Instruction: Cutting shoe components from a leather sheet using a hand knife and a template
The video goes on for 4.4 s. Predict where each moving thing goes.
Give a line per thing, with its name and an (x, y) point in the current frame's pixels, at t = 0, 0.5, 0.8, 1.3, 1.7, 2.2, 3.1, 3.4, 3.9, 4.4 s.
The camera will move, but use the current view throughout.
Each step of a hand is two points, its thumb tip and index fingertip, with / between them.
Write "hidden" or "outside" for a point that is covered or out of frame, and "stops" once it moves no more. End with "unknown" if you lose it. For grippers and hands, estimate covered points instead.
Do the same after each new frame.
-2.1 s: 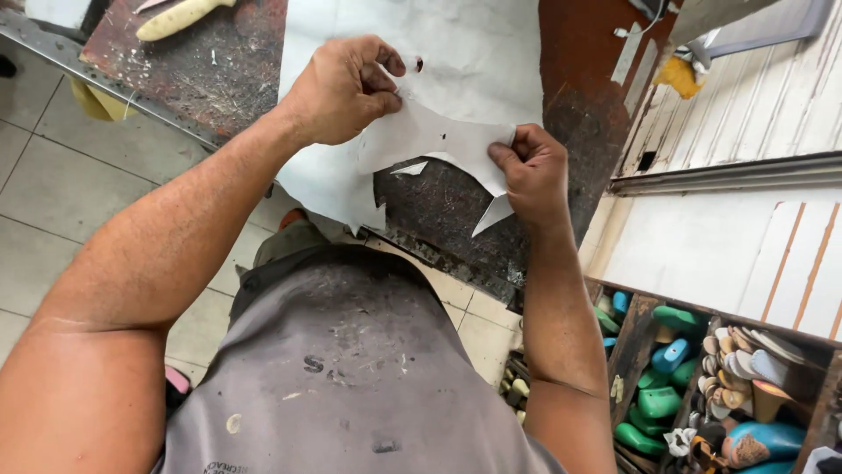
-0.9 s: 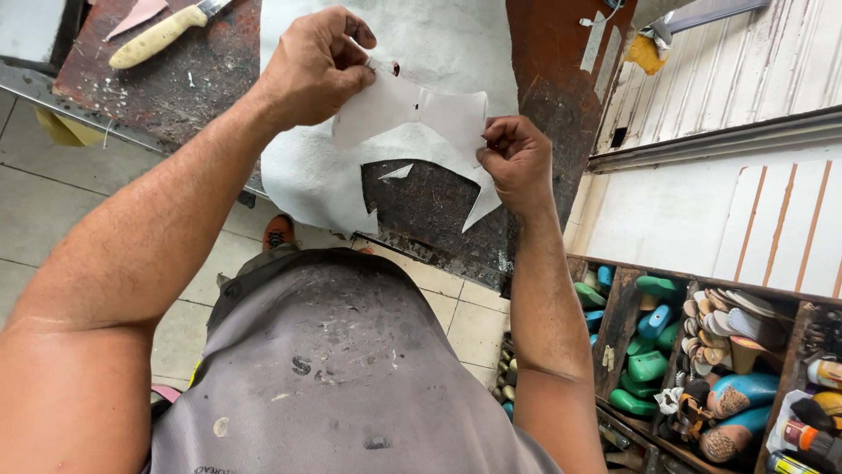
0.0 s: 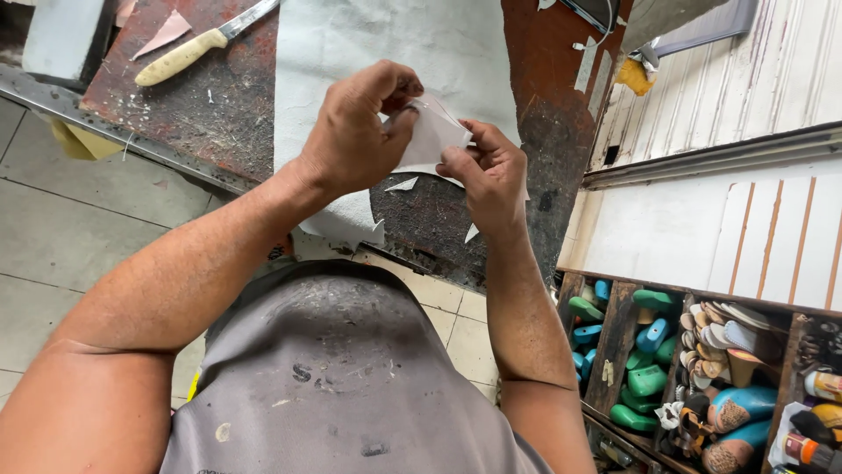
white paper shoe template: (432, 134) (435, 125) (436, 125) (415, 140) (411, 135) (408, 131) (408, 127) (407, 129) (412, 137) (414, 127)
left hand: (409, 110)/(414, 92) (406, 142)/(399, 107) (408, 144)/(405, 123) (377, 112)/(393, 105) (394, 131)/(400, 92) (388, 133)/(396, 85) (387, 149)/(387, 57) (389, 130)/(378, 75) (396, 126)/(398, 102) (387, 121)/(380, 87)
right hand: (450, 148)/(452, 122) (462, 141)/(478, 126) (464, 140)/(477, 123) (454, 170)/(448, 164) (439, 167)/(452, 154) (438, 160)/(462, 140) (434, 155)/(452, 136) (432, 155)/(446, 143) (402, 154)/(413, 123) (418, 143)/(449, 107)

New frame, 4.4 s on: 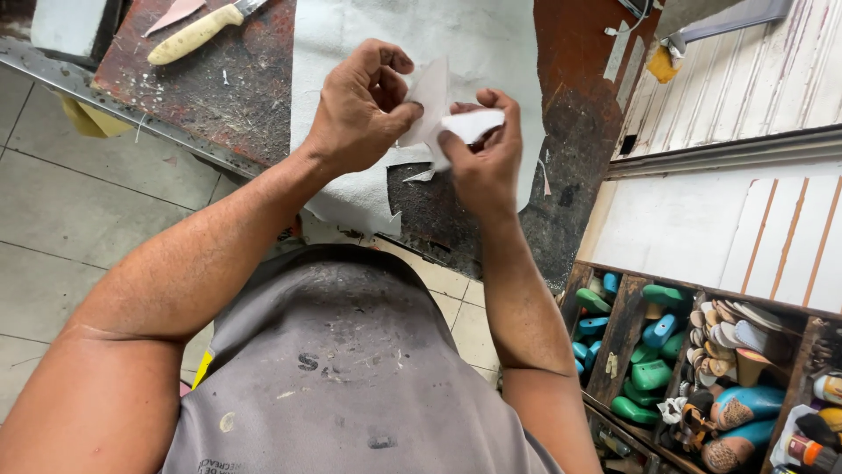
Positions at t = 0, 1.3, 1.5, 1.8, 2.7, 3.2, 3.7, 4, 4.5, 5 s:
white paper shoe template: (441, 116) (378, 154) (351, 161) (335, 143) (401, 156) (411, 168) (409, 147) (413, 149) (410, 143) (410, 142)
pale grey leather sheet: (447, 47) (446, 105) (442, 102) (439, 93) (488, 94) stops
left hand: (413, 109)/(408, 73) (338, 100)/(328, 77) (329, 95)/(336, 79) (331, 75)/(365, 64) (410, 91)/(433, 88) (415, 150)/(411, 128) (396, 197)/(412, 130) (403, 174)/(401, 107) (399, 133)/(403, 87) (404, 129)/(394, 130)
right hand: (444, 134)/(479, 96) (510, 136)/(526, 123) (504, 126)/(521, 114) (493, 62)/(520, 46) (414, 207)/(432, 167) (403, 216)/(434, 178) (431, 222)/(448, 194) (432, 218)/(444, 198) (440, 203)/(445, 187) (430, 204)/(440, 181)

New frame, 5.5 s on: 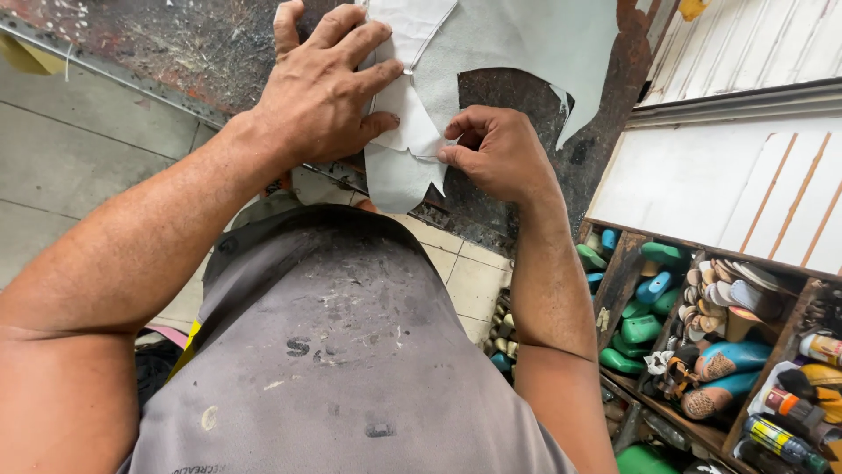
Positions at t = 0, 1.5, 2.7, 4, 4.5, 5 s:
white paper shoe template: (408, 82) (409, 68) (410, 75) (423, 59) (421, 59) (411, 71)
left hand: (391, 124)/(396, 68) (390, 129)/(402, 58) (413, 127)/(407, 54) (419, 122)/(417, 46) stops
right hand: (439, 151)/(445, 144) (451, 143)/(452, 143) (450, 144)/(435, 117) outside outside (423, 101)/(430, 77)

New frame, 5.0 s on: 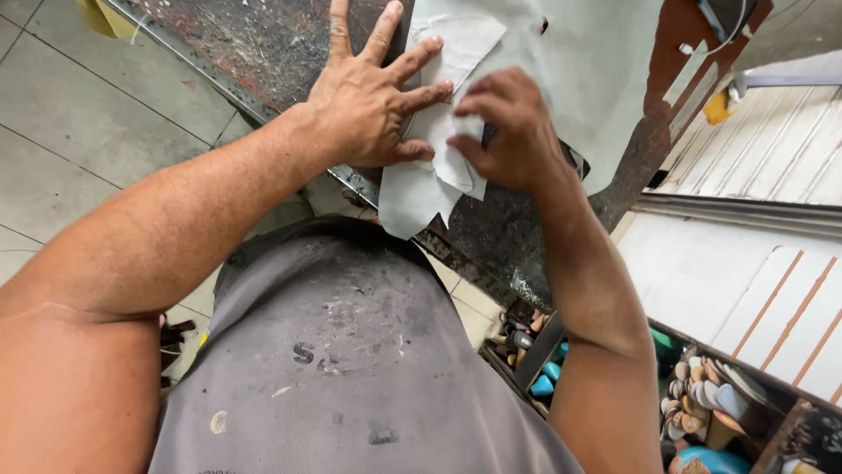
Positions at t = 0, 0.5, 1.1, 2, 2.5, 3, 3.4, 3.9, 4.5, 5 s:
white paper shoe template: (443, 105) (442, 109) (439, 108) (432, 104) (433, 98) (441, 97) (433, 99) stops
left hand: (439, 156)/(455, 81) (430, 159)/(452, 83) (393, 154)/(446, 84) (386, 147)/(445, 86) (393, 125)/(441, 83) (423, 140)/(436, 80) (417, 137)/(431, 78) (412, 137)/(429, 74) (403, 140)/(428, 75) (409, 143)/(430, 76)
right hand: (449, 135)/(460, 115) (464, 182)/(459, 158) (469, 186)/(454, 153) (458, 183)/(440, 146) (459, 187)/(426, 152) (453, 153)/(437, 123) (439, 130)/(443, 105) (433, 145)/(442, 132) (439, 170)/(444, 140) (444, 171)/(446, 142)

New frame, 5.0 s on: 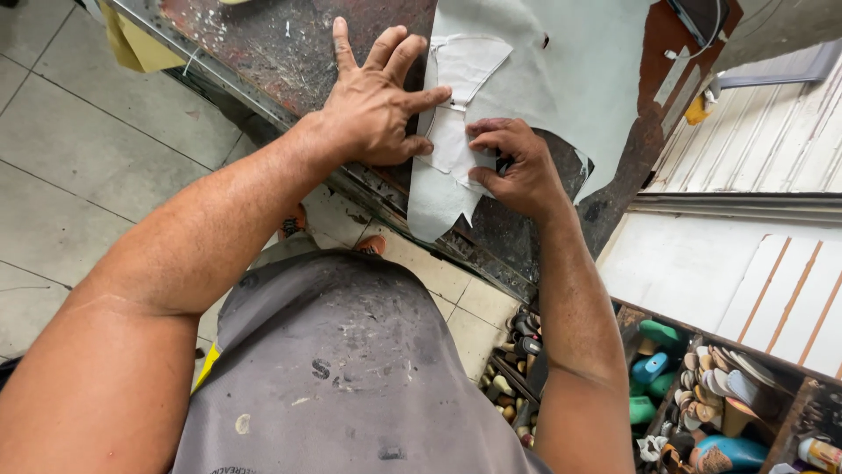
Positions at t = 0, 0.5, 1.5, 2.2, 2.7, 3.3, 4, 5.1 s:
white paper shoe template: (454, 108) (455, 111) (458, 107) (450, 104) (452, 115) (458, 138) (471, 110) (451, 91)
left hand: (435, 151)/(450, 90) (435, 150)/(449, 96) (440, 150)/(454, 93) (427, 153)/(448, 85) (424, 153)/(446, 88) (416, 153)/(432, 120) (447, 156)/(471, 85) (436, 138)/(458, 86)
right hand: (467, 174)/(470, 147) (468, 171)/(473, 144) (463, 159)/(461, 117) (459, 172)/(459, 134) (492, 202)/(475, 173) (502, 198)/(476, 171) (501, 210)/(483, 177) (416, 111)/(417, 74)

